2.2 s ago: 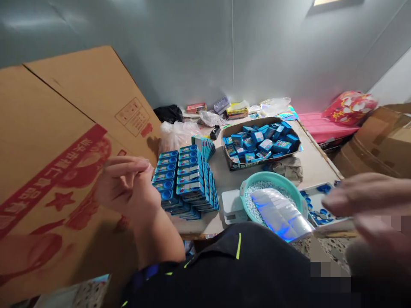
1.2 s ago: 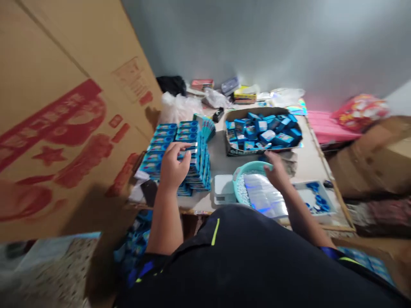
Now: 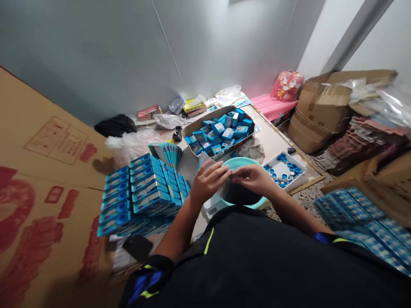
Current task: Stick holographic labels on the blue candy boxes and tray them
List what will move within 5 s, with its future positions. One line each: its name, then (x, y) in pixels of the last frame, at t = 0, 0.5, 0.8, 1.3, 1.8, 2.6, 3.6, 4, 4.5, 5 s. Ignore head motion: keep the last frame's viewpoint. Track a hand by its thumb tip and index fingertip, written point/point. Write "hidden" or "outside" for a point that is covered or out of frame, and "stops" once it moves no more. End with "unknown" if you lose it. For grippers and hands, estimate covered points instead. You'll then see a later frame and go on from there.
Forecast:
holographic label sheet: (230, 181) (227, 186) (222, 188) (218, 180) (215, 176) (212, 181) (205, 171) (206, 165) (197, 172) (195, 173)
left hand: (224, 178)/(235, 174) (219, 184)/(227, 180) (214, 187)/(219, 185) (219, 186)/(222, 176) (218, 190)/(221, 186) (216, 190)/(219, 188) (220, 192)/(216, 190) (214, 183)/(211, 183) (215, 181)/(213, 177) (208, 182)/(210, 181)
right hand: (231, 179)/(231, 180) (226, 187)/(223, 186) (223, 184)/(222, 183) (224, 182)/(222, 178) (225, 178)/(225, 174) (223, 181)/(222, 178) (225, 175)/(220, 171) (226, 174)/(228, 169) (216, 183)/(218, 177) (213, 186)/(212, 179)

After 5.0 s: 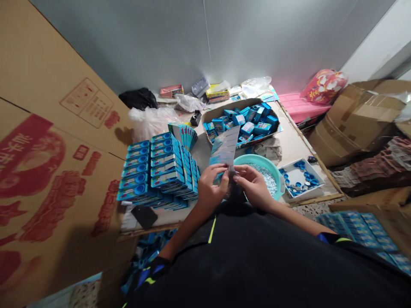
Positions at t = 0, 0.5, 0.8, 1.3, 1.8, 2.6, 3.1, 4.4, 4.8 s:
holographic label sheet: (226, 161) (223, 164) (225, 165) (225, 162) (224, 164) (223, 165) (224, 168) (223, 170) (221, 170)
left hand: (227, 172)/(229, 171) (221, 171)/(223, 177) (217, 172)/(217, 177) (215, 174)/(214, 177) (213, 174)/(212, 177) (212, 171)/(210, 169) (218, 172)/(213, 167) (211, 182)/(216, 178) (208, 181)/(212, 180)
right hand: (233, 177)/(231, 170) (231, 177)/(230, 164) (235, 179)/(234, 152) (227, 176)/(219, 170) (222, 180)/(216, 174) (221, 180)/(224, 183) (221, 182)/(225, 185) (221, 185)/(223, 187) (221, 188)/(223, 192)

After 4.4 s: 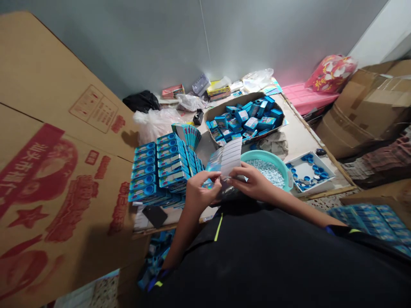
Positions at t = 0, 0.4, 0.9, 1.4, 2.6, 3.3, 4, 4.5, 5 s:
holographic label sheet: (229, 167) (227, 167) (228, 169) (230, 171) (225, 168) (226, 164) (257, 173) (272, 173) (281, 171)
small holographic label: hidden hidden hidden hidden (219, 174) (220, 172) (215, 168) (256, 175) (279, 187)
left hand: (217, 180)/(222, 176) (214, 179)/(219, 178) (223, 180)/(224, 171) (223, 179)/(223, 173) (211, 173)/(211, 172) (210, 169)/(208, 167) (211, 166)/(206, 163) (257, 173)/(250, 168) (277, 184)/(272, 181)
right hand: (227, 182)/(230, 184) (228, 185)/(230, 189) (231, 184)/(230, 188) (233, 183)/(231, 184) (230, 181)/(226, 168) (233, 179)/(229, 166) (264, 175)/(264, 170) (276, 179)/(275, 170) (281, 191)/(280, 190)

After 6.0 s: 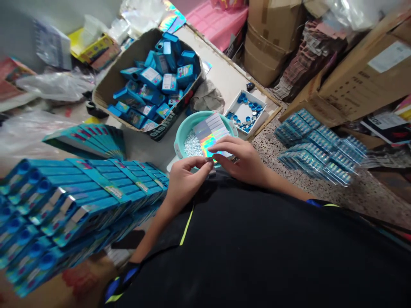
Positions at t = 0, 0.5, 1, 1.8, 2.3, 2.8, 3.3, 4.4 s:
small holographic label: (211, 160) (207, 170) (211, 175) (214, 178) (217, 170) (211, 168) (208, 169) (212, 170)
left hand: (213, 164)/(212, 166) (210, 174)/(211, 177) (214, 181)/(216, 185) (216, 182)/(213, 191) (216, 181)/(217, 185) (215, 172)/(214, 176) (213, 171)/(211, 178) (216, 175)/(214, 181)
right hand: (215, 158)/(209, 156) (209, 169)/(207, 173) (213, 174)/(213, 180) (213, 176)/(216, 180) (216, 171)/(216, 176) (207, 165)/(212, 168) (207, 169)/(210, 168) (211, 172)/(214, 173)

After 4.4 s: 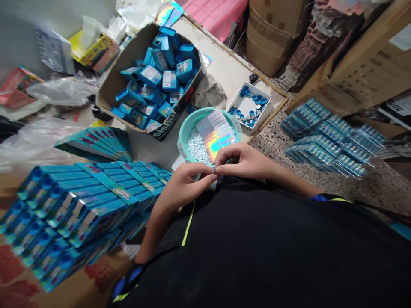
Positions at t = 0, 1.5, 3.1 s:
small holographic label: (215, 170) (176, 147) (31, 219)
left hand: (219, 176)/(218, 182) (169, 175)/(165, 174) outside/(26, 231)
right hand: (214, 173)/(217, 173) (173, 146)/(183, 149) (41, 216)/(34, 209)

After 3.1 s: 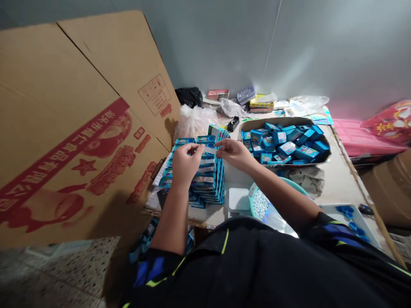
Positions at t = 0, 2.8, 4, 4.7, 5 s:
holographic label sheet: (280, 219) (312, 208) (306, 212) (274, 197) (280, 200)
small holographic label: hidden hidden hidden (254, 210) (214, 162)
left hand: (204, 146)/(202, 152) (301, 202)/(312, 192) (294, 200)/(309, 188) (261, 207)/(259, 209) (211, 159)/(205, 160)

